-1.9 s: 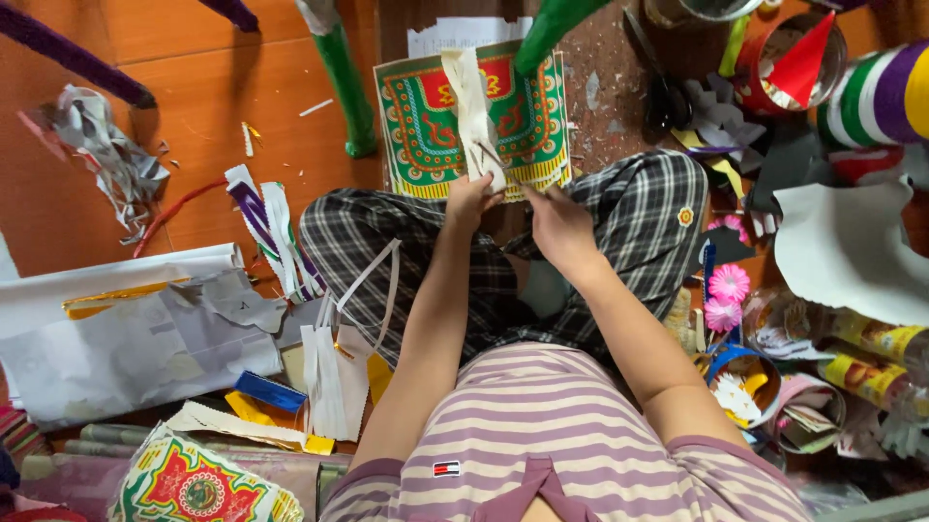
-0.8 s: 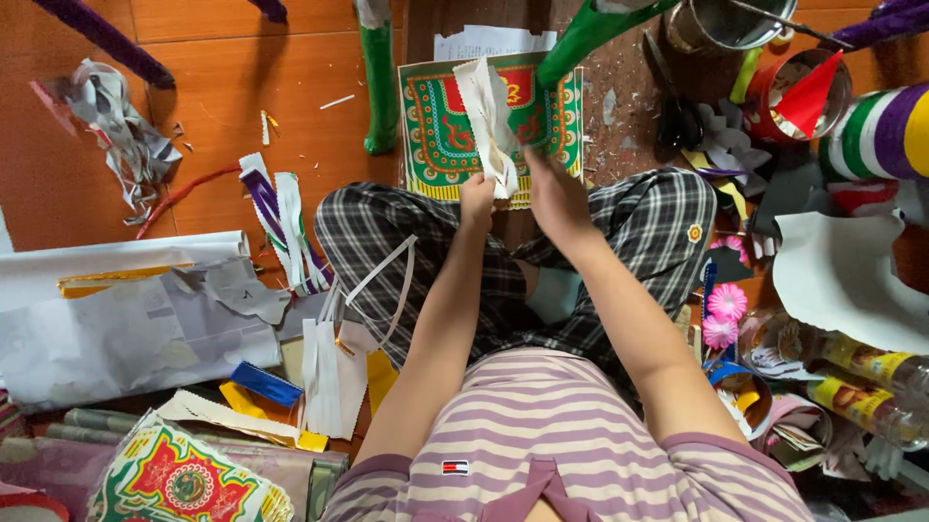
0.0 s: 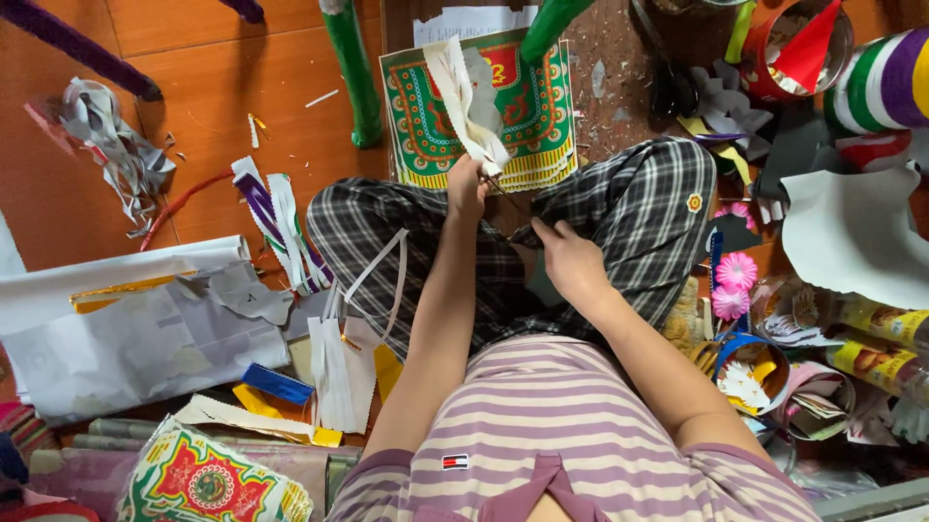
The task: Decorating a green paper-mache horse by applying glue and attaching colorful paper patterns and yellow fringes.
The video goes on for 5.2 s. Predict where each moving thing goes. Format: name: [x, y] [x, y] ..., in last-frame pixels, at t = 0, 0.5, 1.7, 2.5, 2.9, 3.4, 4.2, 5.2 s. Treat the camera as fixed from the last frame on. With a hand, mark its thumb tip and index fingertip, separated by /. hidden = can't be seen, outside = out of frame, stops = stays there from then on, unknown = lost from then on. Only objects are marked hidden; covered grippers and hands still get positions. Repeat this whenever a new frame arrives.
yellow paper fringe strip with white backing: [464, 107] [469, 113] [506, 68] hidden hidden hidden hidden hidden
thin wooden glue brush: [512, 202] [666, 72] hidden hidden hidden hidden hidden outside
left hand: [480, 164]/[481, 157] [504, 178]/[496, 160] [382, 161]/[378, 153] unknown
right hand: [549, 242]/[534, 217] [683, 151]/[676, 131] outside unknown

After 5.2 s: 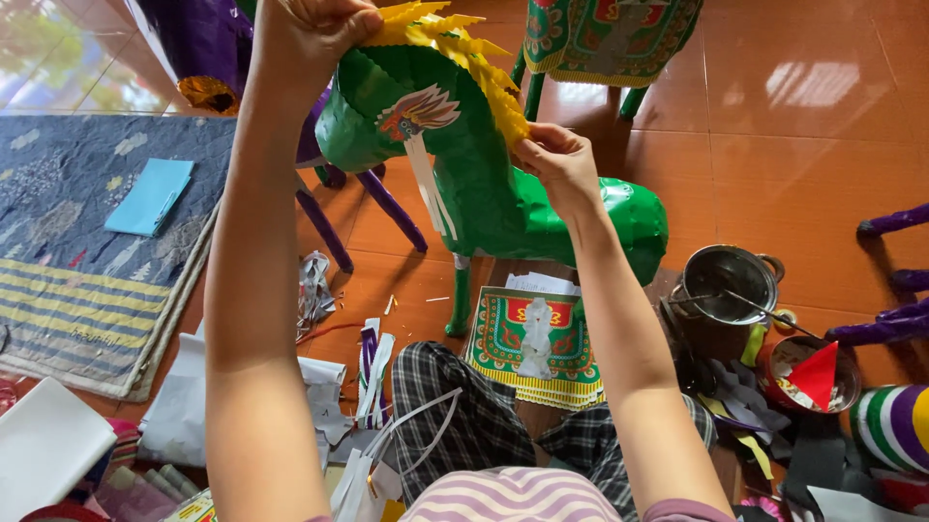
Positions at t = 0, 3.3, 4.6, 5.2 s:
yellow paper fringe strip with white backing: [467, 51] hidden hidden [531, 121]
left hand: [379, 17]/[374, 11] [278, 224]/[275, 222] [393, 363]/[398, 357] [465, 339]/[471, 348]
right hand: [520, 143]/[519, 126] [592, 366]/[596, 357] [483, 378]/[479, 365] [541, 319]/[539, 323]

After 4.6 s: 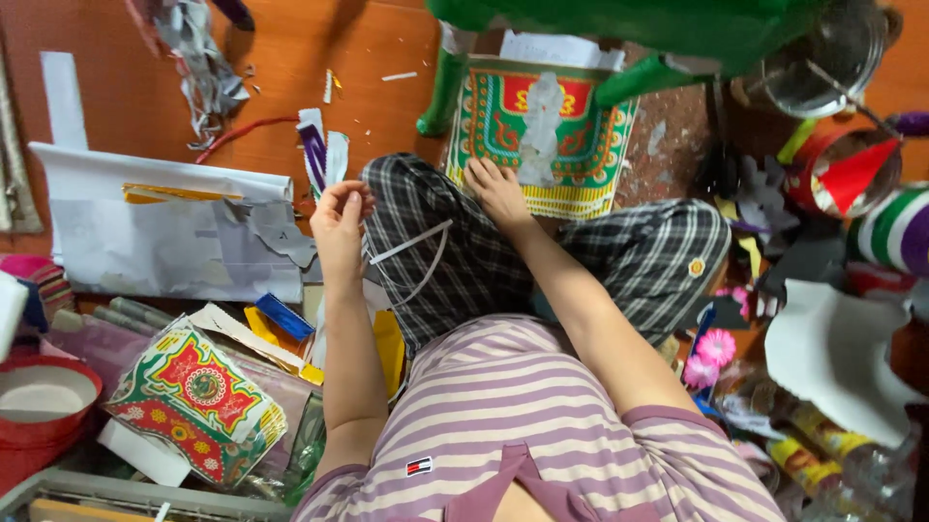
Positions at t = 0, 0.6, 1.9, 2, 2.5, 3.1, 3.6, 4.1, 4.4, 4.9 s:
green and red patterned paper sheet with gray patch: [541, 135] [525, 136] [568, 151] [581, 139] [599, 84] [614, 54] [626, 44] [615, 52] stops
left hand: [355, 192]/[359, 184] [455, 158]/[464, 170] [478, 98]/[484, 99] [489, 73]/[493, 80] [506, 35]/[504, 44] [524, 29]/[528, 38] outside outside outside outside
right hand: [469, 185]/[462, 170] [561, 119]/[556, 123] [718, 158]/[720, 143] [744, 116]/[751, 105] [809, 47]/[790, 61] [813, 26]/[804, 41] [825, 26]/[819, 45] [823, 19]/[817, 37] [861, 40]/[872, 39] [824, 57]/[835, 40]

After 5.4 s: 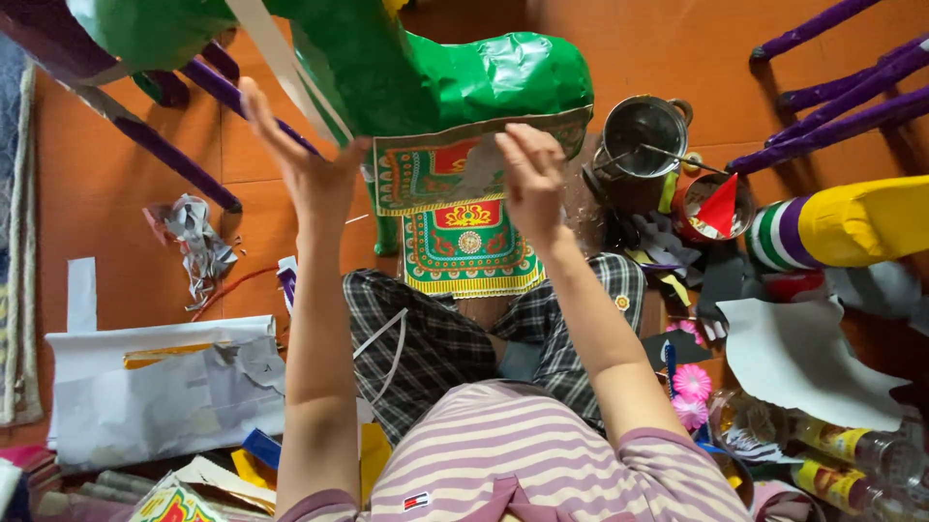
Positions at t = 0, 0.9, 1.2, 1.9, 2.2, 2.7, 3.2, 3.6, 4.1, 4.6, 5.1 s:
green paper-mache horse: [421, 80] [421, 80] [438, 83] [563, 29] [527, 51] [482, 106] [502, 125] [489, 132] [484, 111] [484, 111] [489, 88]
thin wooden glue brush: [615, 158] [615, 158] [615, 158] [615, 158] [615, 158] [615, 158] [615, 158] [615, 158] [657, 166] [615, 170] [700, 64]
left hand: [366, 132]/[249, 94] [367, 184]/[303, 111] [409, 243]/[395, 210] [494, 251]/[492, 240] [386, 221]/[392, 221] [420, 238]/[406, 230] [445, 237]/[428, 226] [408, 248]/[399, 240] [380, 251]/[377, 251] [379, 247]/[375, 246] [434, 240]/[416, 217]
right hand: [517, 158]/[500, 134] [570, 186]/[562, 180] [504, 251]/[498, 240] [434, 78]/[469, 58] [434, 123]/[435, 106] [547, 159]/[580, 162] [561, 158]/[576, 162] [658, 158]/[646, 136] [652, 166]/[658, 169] [624, 196]/[618, 191] [699, 172]/[701, 157]

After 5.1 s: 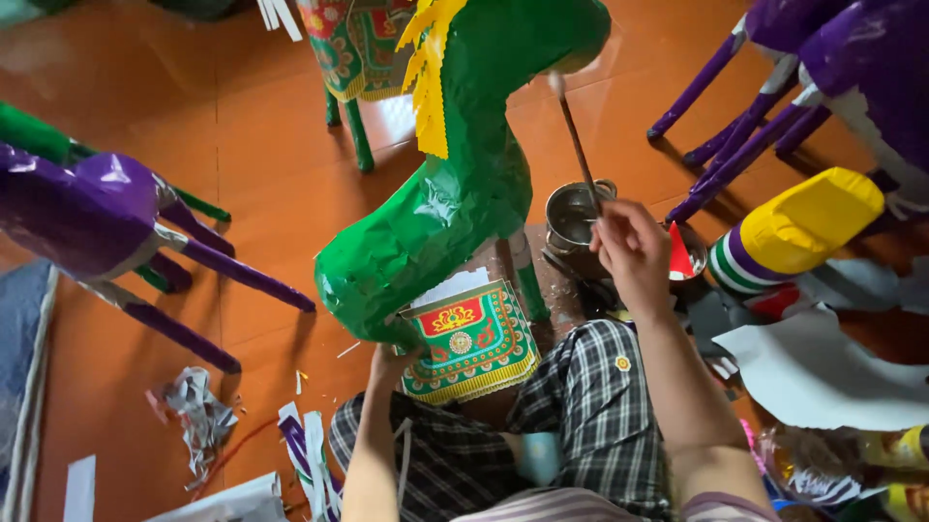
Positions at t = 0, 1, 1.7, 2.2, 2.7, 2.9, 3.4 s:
green paper-mache horse: [443, 210] [451, 215] [479, 203] [479, 195] [465, 203] [456, 212] [467, 206]
thin wooden glue brush: [578, 149] [565, 141] [426, 307] [516, 278] [398, 319] [526, 259] [385, 332]
right hand: [601, 218]/[597, 206] [564, 179]/[564, 166] [447, 335]/[449, 330] [528, 294]/[525, 293] [441, 332]/[432, 331] [528, 287]/[521, 280] [410, 351]/[410, 351]

